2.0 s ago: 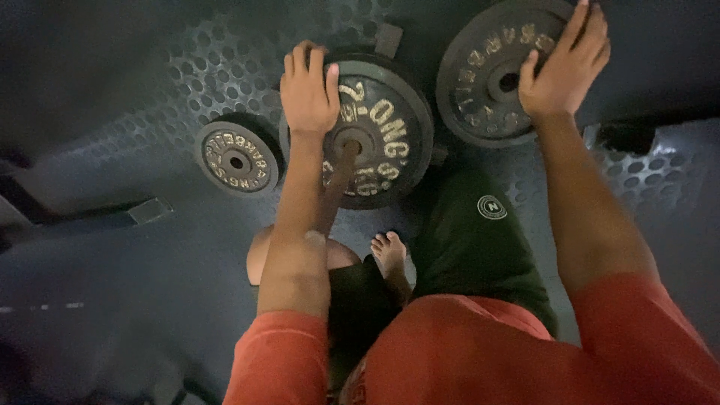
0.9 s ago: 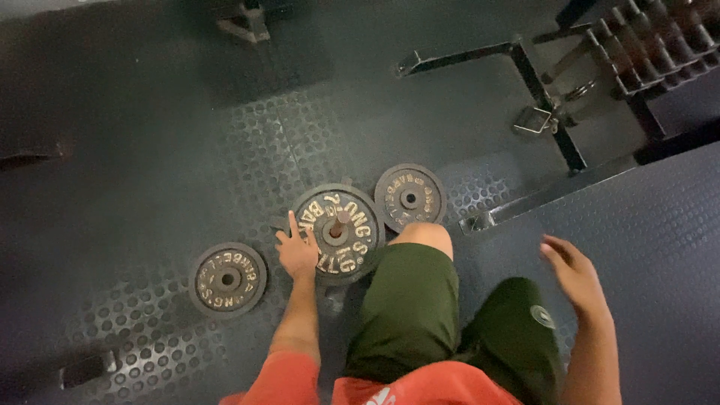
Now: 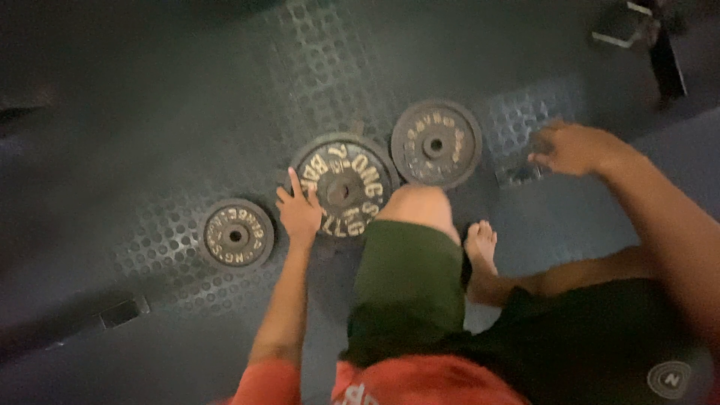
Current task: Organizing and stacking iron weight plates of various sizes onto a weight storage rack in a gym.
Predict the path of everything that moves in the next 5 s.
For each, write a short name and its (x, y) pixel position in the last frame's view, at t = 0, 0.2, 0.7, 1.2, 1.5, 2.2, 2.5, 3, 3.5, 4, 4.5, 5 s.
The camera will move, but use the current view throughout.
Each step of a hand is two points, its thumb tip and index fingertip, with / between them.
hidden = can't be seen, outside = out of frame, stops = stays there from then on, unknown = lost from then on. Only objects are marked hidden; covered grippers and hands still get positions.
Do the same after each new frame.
medium iron weight plate: (436, 144) (436, 144) (436, 144) (432, 142) (434, 138) (454, 168) (459, 193) (456, 216) (453, 216) (409, 224) (390, 228) (396, 221)
left hand: (312, 187)/(289, 171) (303, 179)/(291, 170) (425, 149)/(410, 141) (425, 202)/(423, 195) (429, 206)/(418, 202) (424, 207)/(421, 180) (440, 215)/(432, 193) (434, 230)/(429, 209) (422, 228)/(422, 209) (374, 246)/(372, 242) (368, 253)/(361, 244) (394, 223)/(381, 218)
right hand: (533, 156)/(535, 140) (514, 125)/(514, 112) (440, 148)/(424, 100) (432, 140)/(411, 96) (434, 135)/(413, 90) (464, 169)/(457, 129) (471, 200)/(465, 183) (473, 215)/(459, 208) (492, 216)/(471, 208) (451, 221)/(415, 207) (417, 220)/(394, 210) (396, 226)/(386, 213)

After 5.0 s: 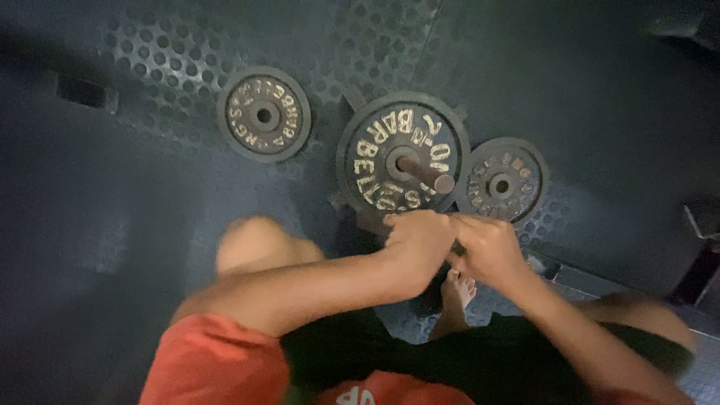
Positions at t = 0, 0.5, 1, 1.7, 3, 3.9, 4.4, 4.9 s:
medium iron weight plate: (433, 239) (411, 226) (410, 236) (412, 185) (447, 199) (424, 190) (416, 183) (410, 182)
left hand: (435, 241)/(426, 227) (427, 255)/(423, 248) (376, 181)/(371, 169) (287, 217)/(265, 208) (359, 207)/(329, 187) (366, 182)/(326, 194) (361, 183)/(337, 201) (357, 179)/(339, 200)
right hand: (437, 247)/(439, 230) (432, 269)/(429, 244) (420, 265)/(410, 243) (486, 167)/(493, 166) (502, 147)/(512, 142) (447, 128)/(466, 134) (422, 127)/(440, 131) (422, 131)/(444, 132)

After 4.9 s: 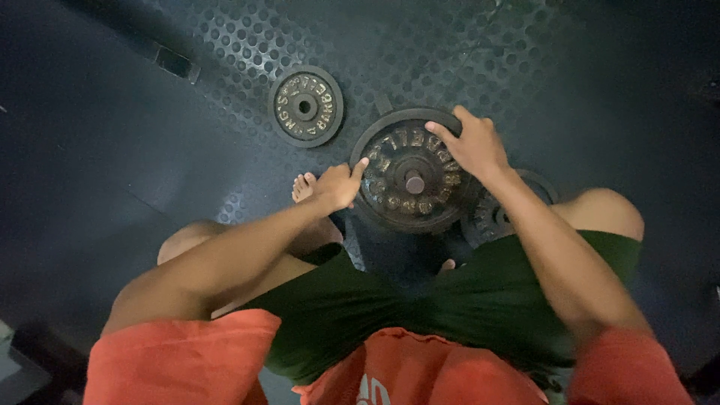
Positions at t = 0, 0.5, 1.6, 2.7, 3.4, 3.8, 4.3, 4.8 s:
left hand: (367, 158)/(352, 178) (368, 166)/(352, 183) (418, 130)/(414, 117) (414, 128)/(413, 119) (396, 139)/(395, 108) (397, 136)/(390, 114) (403, 130)/(394, 109) (404, 126)/(397, 108)
right hand: (430, 125)/(454, 132) (426, 128)/(441, 129) (439, 135)/(446, 120) (440, 132)/(442, 124) (423, 129)/(432, 113) (424, 132)/(435, 115) (451, 141)/(464, 123) (530, 219)/(569, 177)

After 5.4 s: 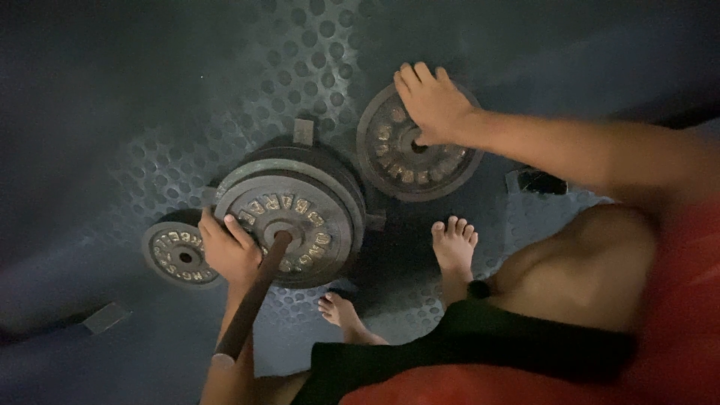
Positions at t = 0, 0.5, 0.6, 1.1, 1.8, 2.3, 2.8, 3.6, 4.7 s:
medium iron weight plate: (420, 139) (424, 144) (426, 145) (433, 184) (401, 270) (406, 264) (366, 358) (299, 364) (265, 376)
left hand: (226, 219)/(208, 207) (227, 217)/(207, 205) (227, 219)/(206, 206) (227, 215)/(211, 207) (236, 217)/(216, 203) (330, 315)/(324, 311) (375, 365)/(352, 321) (333, 341)/(322, 317) (291, 335)/(276, 335)
right hand: (420, 139)/(395, 73) (420, 140)/(400, 68) (423, 139)/(406, 68) (422, 136)/(442, 89) (433, 248)/(441, 243) (452, 246)/(444, 237) (466, 336)/(424, 304) (401, 324)/(357, 301) (356, 242)/(369, 228)

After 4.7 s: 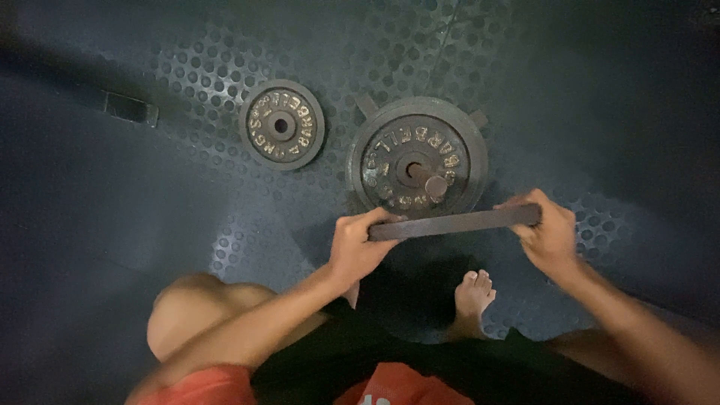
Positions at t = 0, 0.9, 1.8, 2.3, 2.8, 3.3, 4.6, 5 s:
medium iron weight plate: (454, 223) (436, 176) (424, 171) (422, 168) stops
left hand: (408, 232)/(400, 222) (383, 123)/(362, 145) (385, 128)/(368, 143) (383, 133)/(360, 139) (383, 137)/(358, 138) (398, 119)/(379, 106) (444, 129)/(449, 115) (386, 161)/(371, 123)
right hand: (497, 208)/(511, 207) (520, 139)/(522, 178) (477, 143)/(486, 159) (469, 136)/(476, 146) (465, 146)/(478, 151) (462, 150)/(478, 160) (447, 145)/(459, 115) (428, 152)/(449, 109)

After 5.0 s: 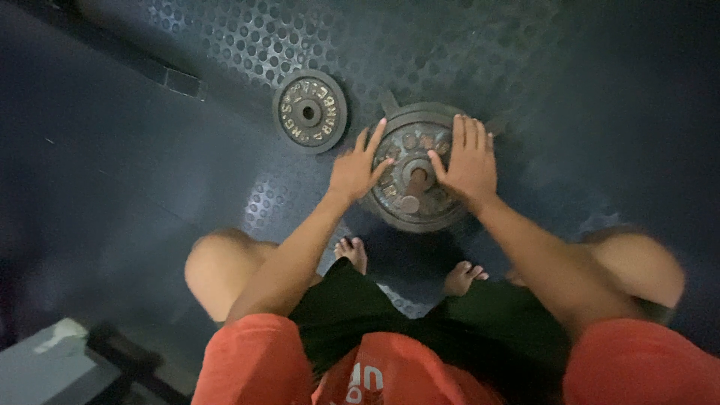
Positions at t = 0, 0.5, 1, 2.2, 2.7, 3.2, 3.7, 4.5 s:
small iron weight plate: (308, 113) (308, 113) (308, 113) (309, 107) (303, 101) (294, 104) (287, 113) (190, 30)
left hand: (391, 158)/(381, 121) (348, 105)/(342, 120) (299, 50)/(293, 25) (320, 108)/(331, 74) (328, 89)/(332, 80) (321, 89)/(325, 80) (306, 124)/(327, 101) (188, 16)/(192, 18)
right hand: (431, 154)/(457, 116) (445, 139)/(469, 113) (439, 137)/(464, 119) (456, 136)/(473, 114) (454, 134)/(475, 117) (457, 139)/(475, 118) (455, 137)/(474, 119) (352, 131)/(377, 65)

